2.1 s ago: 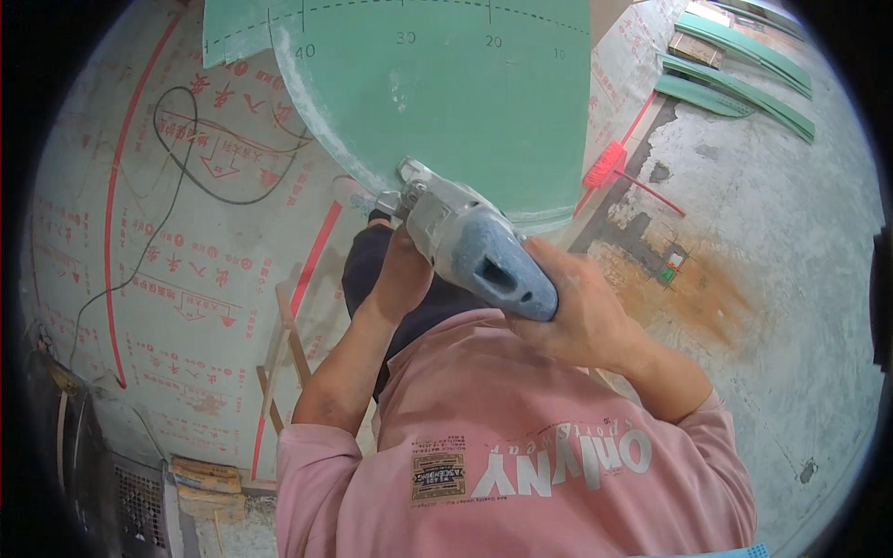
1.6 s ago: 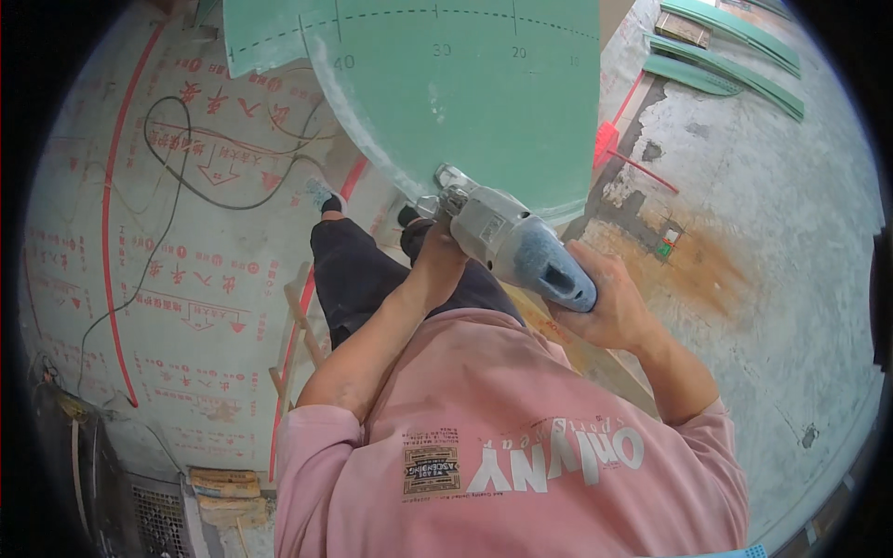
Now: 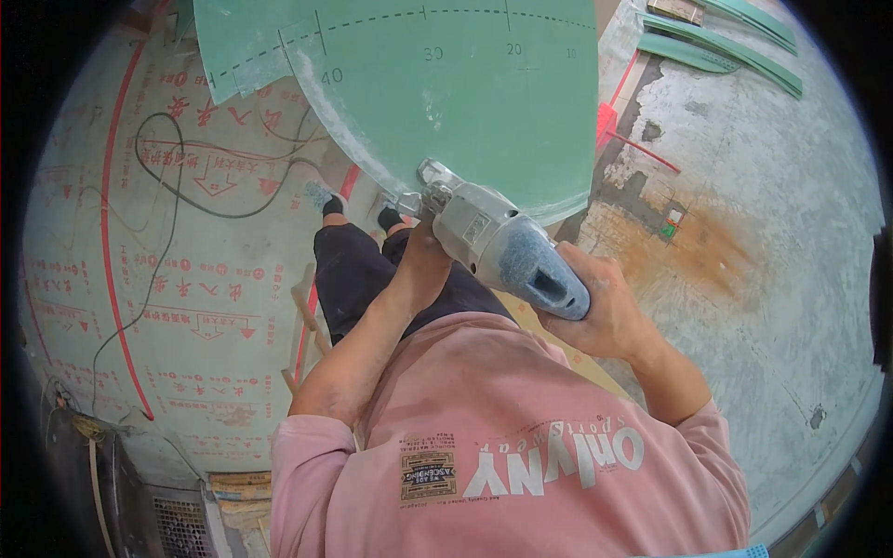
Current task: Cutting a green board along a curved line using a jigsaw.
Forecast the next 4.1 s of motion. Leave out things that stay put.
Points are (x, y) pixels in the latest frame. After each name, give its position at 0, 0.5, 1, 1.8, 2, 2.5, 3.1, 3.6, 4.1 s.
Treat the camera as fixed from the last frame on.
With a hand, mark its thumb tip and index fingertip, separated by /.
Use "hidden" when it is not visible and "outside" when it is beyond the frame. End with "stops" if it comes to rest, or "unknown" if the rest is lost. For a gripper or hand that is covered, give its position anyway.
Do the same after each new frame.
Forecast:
blue and silver jigsaw: (495, 243) (490, 240) (486, 239) (480, 238) (479, 238) (477, 242) (479, 243) (490, 248) (491, 247)
curved green board strip: (551, 216) (550, 216) (547, 217) (542, 222) (541, 223) (537, 229) (537, 234) (541, 241) (540, 242)
left hand: (465, 232)/(471, 213) (463, 236)/(466, 218) (454, 233)/(461, 211) (449, 239)/(455, 221) (446, 242)/(453, 225) (445, 242)/(450, 217) (439, 243)/(448, 219) (451, 253)/(460, 227) (446, 253)/(459, 234)
right hand: (538, 307)/(547, 281) (533, 304)/(539, 279) (531, 307)/(526, 265) (525, 314)/(528, 280) (523, 316)/(525, 282) (515, 321)/(527, 289) (516, 330)/(526, 290) (523, 337)/(533, 294) (524, 339)/(535, 294)

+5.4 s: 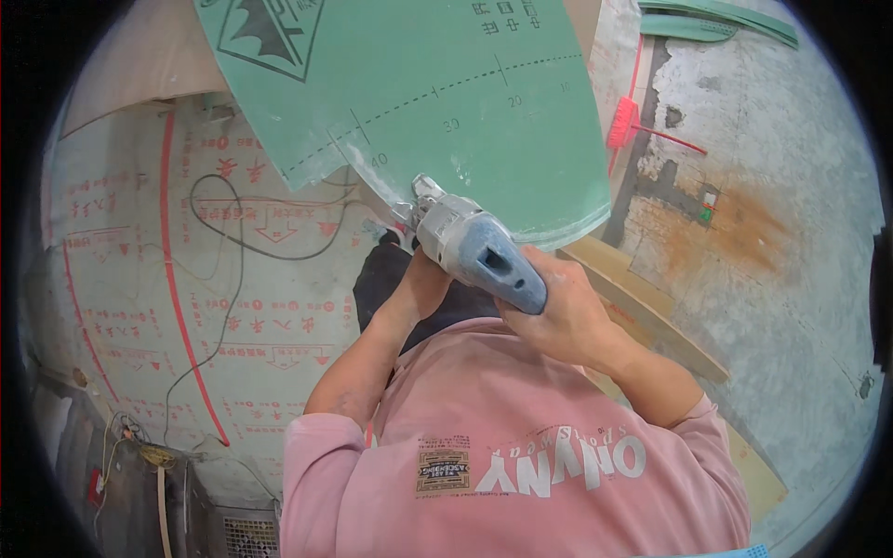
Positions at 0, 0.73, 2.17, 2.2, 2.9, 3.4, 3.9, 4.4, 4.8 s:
curved green board strip: (544, 243) (547, 244) (538, 255) (539, 256) (538, 260) (536, 263) (538, 259) (548, 257) (547, 258)
left hand: (465, 257)/(472, 236) (467, 247)/(477, 231) (453, 264)/(470, 251) (452, 262)/(468, 250) (464, 284)/(478, 271) (457, 278)/(470, 266) (462, 273)/(472, 256) (459, 266)/(467, 245) (462, 267)/(470, 245)
right hand: (504, 305)/(501, 274) (509, 306)/(503, 273) (502, 327)/(501, 292) (502, 327)/(501, 293) (496, 322)/(499, 292) (498, 323)/(499, 290) (506, 324)/(509, 297) (513, 326)/(513, 302) (506, 321)/(508, 295)

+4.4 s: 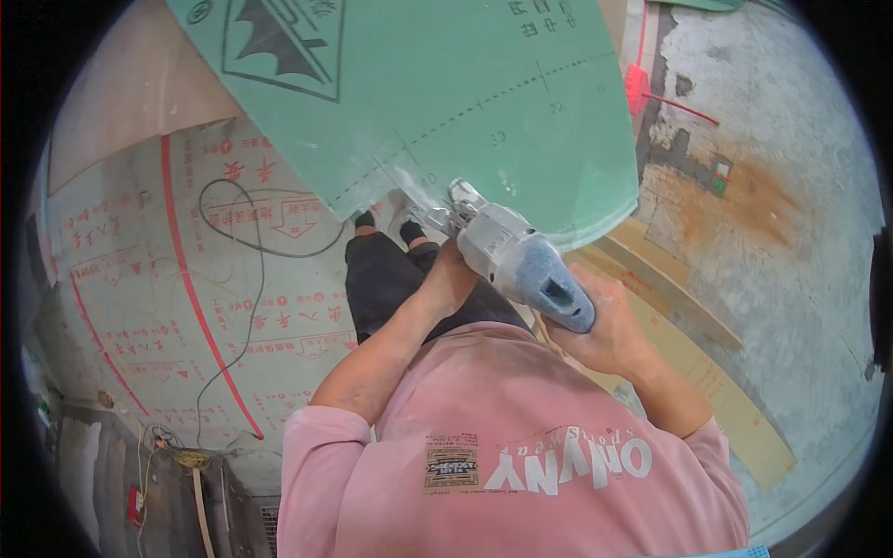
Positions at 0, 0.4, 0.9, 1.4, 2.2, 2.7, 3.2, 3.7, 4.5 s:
blue and silver jigsaw: (515, 257) (510, 256) (505, 255) (504, 256) (506, 259) (496, 256) (508, 248) (497, 253) (496, 259)
curved green board strip: (575, 243) (573, 244) (566, 248) (561, 253) (560, 254) (539, 254) (579, 238) (563, 254) (558, 261)
left hand: (490, 255)/(496, 234) (492, 256)/(498, 234) (493, 264)/(501, 243) (501, 280)/(504, 263) (501, 278)/(505, 260) (503, 282)/(508, 269) (511, 256)/(507, 242) (508, 271)/(509, 257) (495, 270)/(497, 255)
right hand: (550, 321)/(549, 299) (543, 318)/(544, 293) (540, 320)/(539, 297) (536, 327)/(538, 298) (540, 332)/(539, 302) (528, 326)/(530, 292) (537, 310)/(528, 275) (529, 314)/(521, 285) (526, 328)/(522, 293)

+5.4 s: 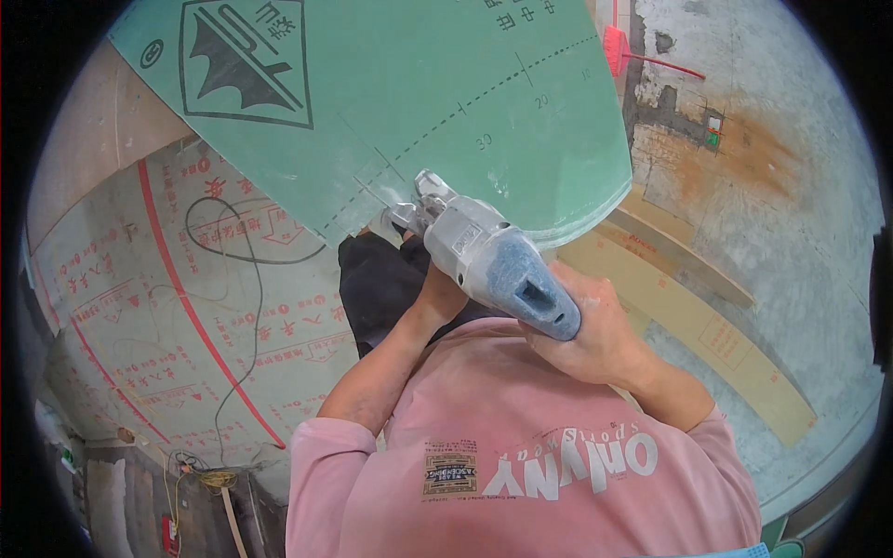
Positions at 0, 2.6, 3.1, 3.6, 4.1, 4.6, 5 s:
blue and silver jigsaw: (488, 255) (470, 250) (465, 246) (470, 250) (461, 243) (453, 238) (460, 246)
right hand: (528, 326)/(524, 297) (508, 328)/(505, 289) (505, 327)/(501, 286) (512, 330)/(504, 289) (503, 330)/(498, 283) (496, 324)/(493, 281) (500, 328)/(496, 289)

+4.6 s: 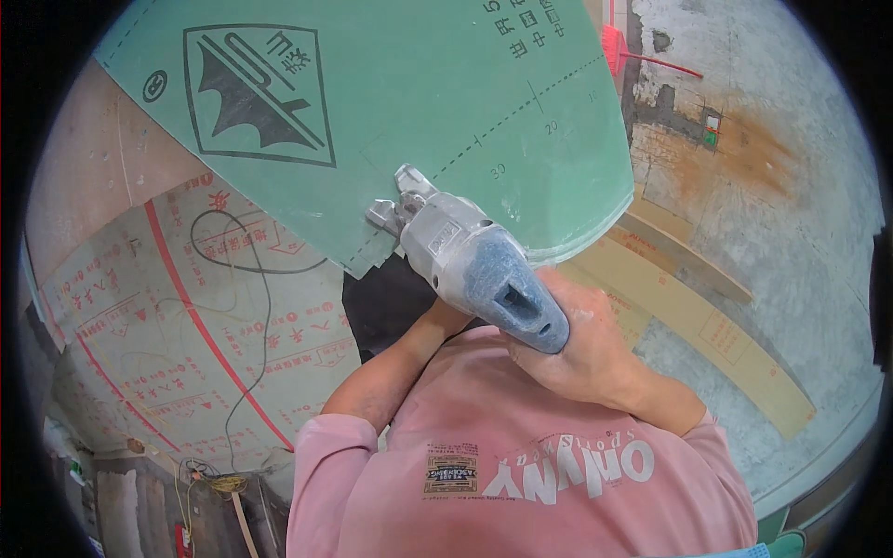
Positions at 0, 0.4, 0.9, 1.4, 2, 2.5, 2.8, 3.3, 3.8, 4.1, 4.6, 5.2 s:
blue and silver jigsaw: (470, 258) (476, 264) (466, 256) (463, 255) (474, 257) (473, 242) (483, 235) (486, 240) (487, 240) (488, 234) (488, 226) (488, 215)
curved green board strip: (551, 258) (553, 259) (549, 260) (549, 258) (563, 255) (609, 218) (474, 247) (485, 240) (492, 234) (498, 238) (507, 236) (510, 234)
left hand: (499, 284)/(505, 262) (500, 285)/(505, 264) (497, 284)/(503, 266) (495, 284)/(501, 267) (500, 286)/(506, 268) (508, 275)/(517, 249) (508, 261)/(522, 246) (514, 258)/(521, 243) (511, 254)/(517, 242) (513, 248)/(517, 240) (513, 240)/(522, 240) (512, 235)/(521, 233)
right hand: (512, 337)/(508, 298) (515, 340)/(511, 305) (507, 338)/(510, 299) (502, 335)/(499, 294) (513, 337)/(504, 297) (508, 320)/(507, 282) (521, 303)/(518, 268) (517, 289)/(523, 285) (521, 284)/(527, 279) (524, 278)/(532, 274) (529, 267)/(539, 265) (532, 254)/(541, 247)

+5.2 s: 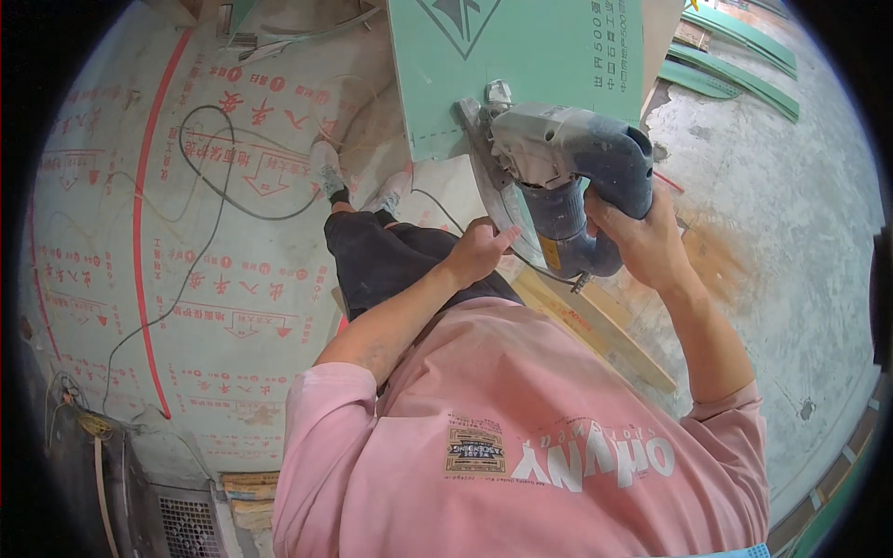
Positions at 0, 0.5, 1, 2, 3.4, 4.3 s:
blue and silver jigsaw: (562, 162) (565, 153) (570, 134) (559, 115) (549, 113) (602, 233)
curved green board strip: (512, 230) (511, 225) (514, 221) (505, 225) (508, 225) (354, 259)
left hand: (517, 229)/(520, 235) (518, 218)/(519, 215) (515, 210)/(515, 206) (514, 214)/(514, 211) (519, 218)/(517, 216) (354, 250)/(360, 243)
right hand: (589, 201)/(590, 204) (598, 182)/(603, 183) (604, 160)/(612, 149) (622, 153)/(608, 130) (618, 148)/(604, 124) (645, 276)/(635, 240)

